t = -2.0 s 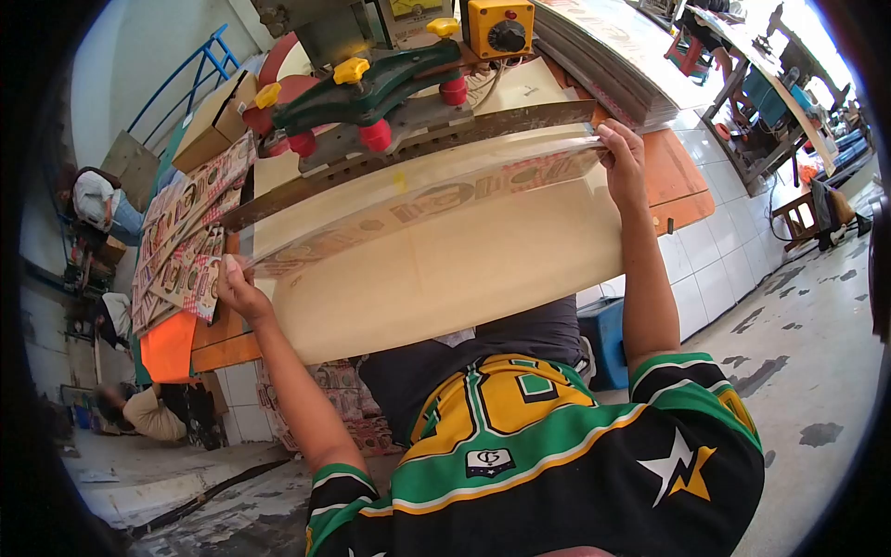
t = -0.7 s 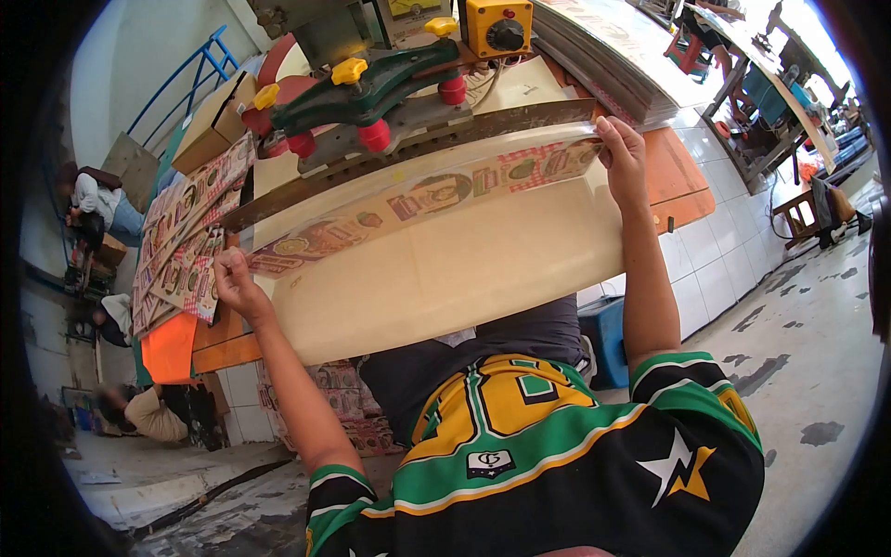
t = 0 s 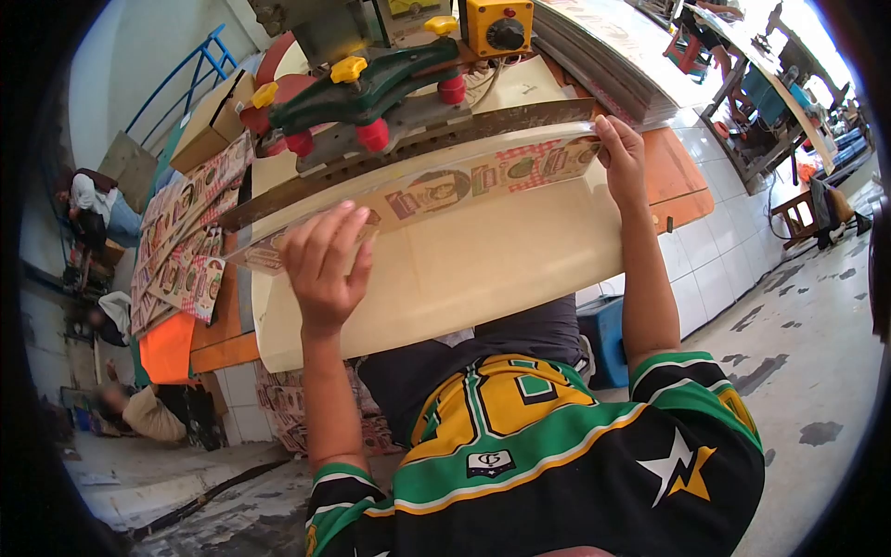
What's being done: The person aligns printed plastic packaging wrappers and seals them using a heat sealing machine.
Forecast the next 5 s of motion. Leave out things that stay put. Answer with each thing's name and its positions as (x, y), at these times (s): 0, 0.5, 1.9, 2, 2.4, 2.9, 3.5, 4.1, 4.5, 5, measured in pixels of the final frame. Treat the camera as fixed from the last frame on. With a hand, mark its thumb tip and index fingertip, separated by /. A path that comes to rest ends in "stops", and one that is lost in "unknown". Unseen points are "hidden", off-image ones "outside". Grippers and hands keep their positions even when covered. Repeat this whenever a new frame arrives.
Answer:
left hand: (365, 237)/(362, 213) (389, 211)/(383, 176) (250, 226)/(227, 210) (235, 235)/(211, 226) (222, 253)/(224, 243) (227, 253)/(236, 248) stops
right hand: (602, 120)/(592, 138) (602, 121)/(592, 138) (603, 120)/(594, 139) (602, 119)/(593, 139) (604, 119)/(591, 137) (624, 118)/(592, 131) (602, 120)/(590, 127) stops

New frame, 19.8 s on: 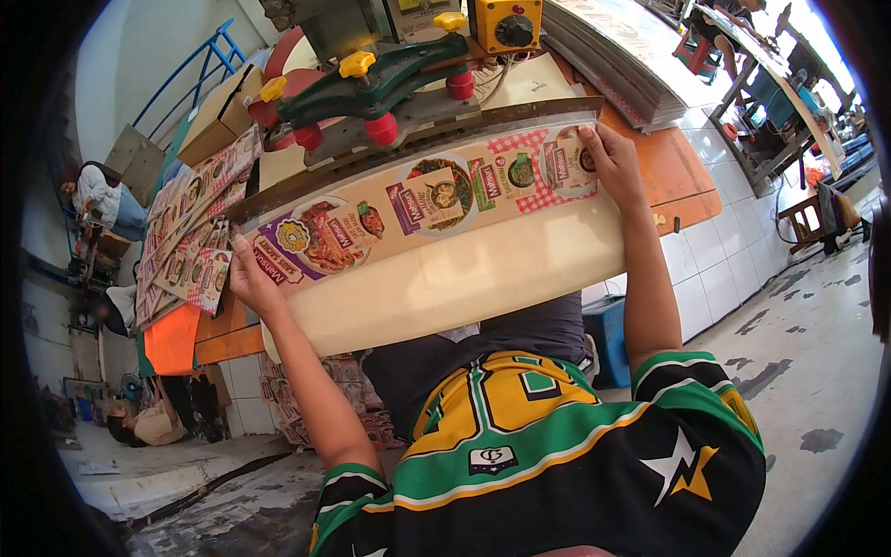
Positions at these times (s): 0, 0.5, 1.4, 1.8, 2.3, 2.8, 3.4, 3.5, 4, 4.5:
left hand: (237, 243)/(253, 237) (238, 243)/(254, 238) (238, 243)/(254, 238) (239, 243)/(253, 238) (237, 244)/(254, 238) (237, 243)/(254, 237) (237, 243)/(254, 237) (237, 243)/(254, 237) (238, 244)/(253, 238) (227, 267)/(244, 260)

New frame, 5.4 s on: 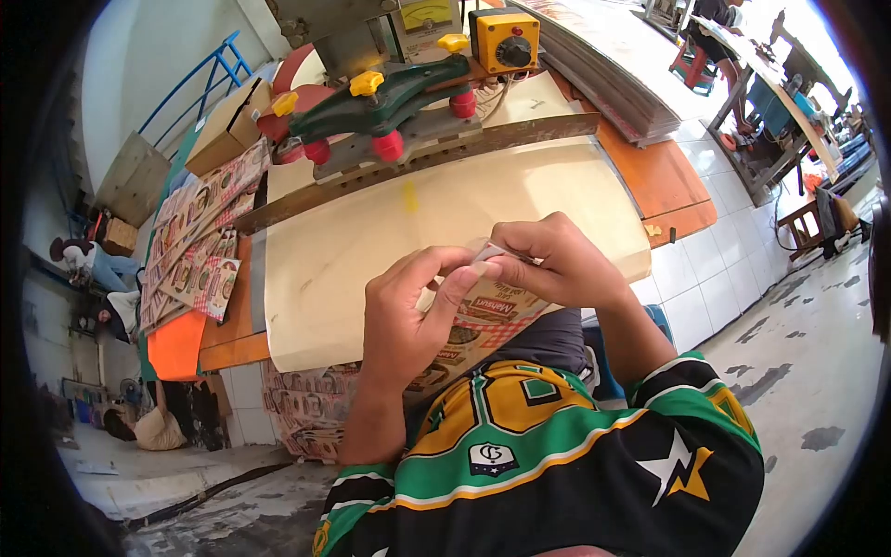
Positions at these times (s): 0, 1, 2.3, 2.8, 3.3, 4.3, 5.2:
long printed plastic packaging wrapper: (473, 327) (470, 347) (451, 358) (451, 368) (451, 368) (490, 340) (560, 207)
left hand: (474, 270)/(467, 257) (444, 273)/(452, 277) (439, 279)/(450, 279) (425, 287)/(442, 288) (415, 291)/(435, 295) (193, 390)/(199, 388) (200, 355)/(189, 337)
right hand: (486, 278)/(503, 266) (457, 313)/(457, 306) (448, 321)/(460, 310) (437, 323)/(439, 323) (435, 325)/(443, 326) (613, 286)/(587, 274) (738, 156)/(722, 144)

